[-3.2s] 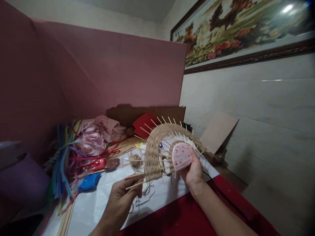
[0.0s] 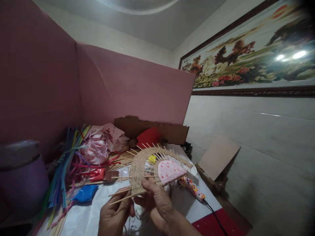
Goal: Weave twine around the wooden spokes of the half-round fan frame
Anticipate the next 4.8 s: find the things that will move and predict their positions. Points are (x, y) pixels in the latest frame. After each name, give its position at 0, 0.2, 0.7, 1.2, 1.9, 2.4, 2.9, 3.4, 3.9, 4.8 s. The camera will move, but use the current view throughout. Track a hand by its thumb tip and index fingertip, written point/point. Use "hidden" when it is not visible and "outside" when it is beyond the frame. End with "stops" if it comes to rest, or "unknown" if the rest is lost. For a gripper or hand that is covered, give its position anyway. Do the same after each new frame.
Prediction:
half-round twine fan frame with pink center: (155, 167) (159, 168) (143, 163) (149, 166) stops
left hand: (135, 193)/(135, 190) (135, 194)/(136, 191) (135, 196)/(134, 191) (137, 194)/(137, 196) (136, 195)/(137, 197) (135, 196)/(137, 197) (134, 195)/(136, 194) stops
right hand: (142, 179)/(140, 174) (143, 180)/(141, 176) (140, 179)/(134, 175) (142, 184)/(141, 180) (143, 185)/(142, 181) stops

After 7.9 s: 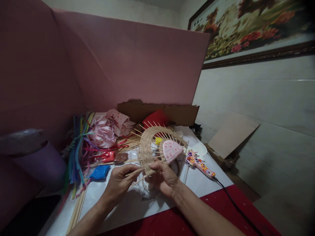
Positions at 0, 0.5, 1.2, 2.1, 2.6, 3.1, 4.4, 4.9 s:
left hand: (141, 171)/(143, 172) (140, 173)/(141, 170) (139, 171)/(141, 169) (138, 170)/(140, 170) (138, 173)/(140, 165) (127, 163)/(128, 166) (140, 167)/(136, 176) (141, 167)/(136, 175)
right hand: (150, 166)/(149, 160) (150, 165)/(149, 159) (149, 165)/(148, 159) (149, 164)/(150, 159) (151, 163)/(151, 159) (153, 162)/(153, 158) (147, 171)/(142, 163) (147, 173)/(142, 163)

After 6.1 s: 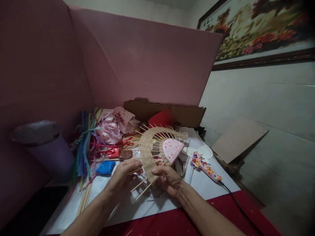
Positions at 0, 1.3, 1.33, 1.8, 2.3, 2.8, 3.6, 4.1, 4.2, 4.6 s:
half-round twine fan frame with pink center: (157, 148) (153, 150) (153, 150) (153, 150) (151, 150) (155, 148) (149, 145) stops
left hand: (143, 163)/(146, 165) (145, 162)/(141, 170) (145, 162)/(141, 170) (146, 164)/(145, 167) unknown
right hand: (153, 172)/(147, 162) (152, 176)/(145, 165) (152, 176)/(145, 165) (152, 177)/(145, 166) (152, 177)/(143, 165) (157, 171)/(150, 161) (162, 166)/(156, 159) (164, 151)/(161, 156) stops

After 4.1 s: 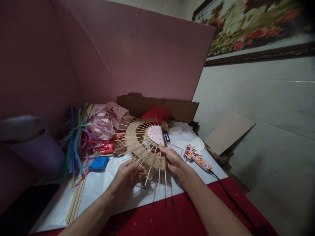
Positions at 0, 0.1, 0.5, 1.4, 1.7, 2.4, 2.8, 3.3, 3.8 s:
left hand: (142, 159)/(145, 164) (143, 160)/(146, 163) (149, 168)/(150, 167) (144, 163)/(148, 162) (144, 164)/(147, 165) (148, 169)/(149, 164) stops
right hand: (158, 145)/(155, 149) (158, 144)/(155, 149) (158, 145)/(157, 150) (158, 146)/(156, 151) (160, 146)/(160, 144) (153, 170)/(151, 171) (157, 169)/(150, 165) (157, 171)/(149, 166) (154, 169)/(150, 170)

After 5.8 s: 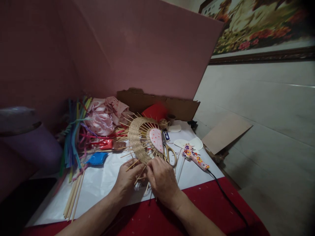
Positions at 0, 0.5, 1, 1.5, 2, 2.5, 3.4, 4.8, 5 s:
floral hot glue gun: (194, 157) (194, 157) (194, 157) (194, 157) (194, 157) (194, 157) (194, 154) (199, 147) (210, 148)
right hand: (149, 167)/(148, 170) (150, 194)/(145, 202) (161, 191)/(150, 189) (151, 167)/(151, 170) (151, 166)/(151, 169) (151, 167)/(151, 171) (194, 159)/(194, 152) (199, 150)/(197, 148) (209, 146)/(206, 150)

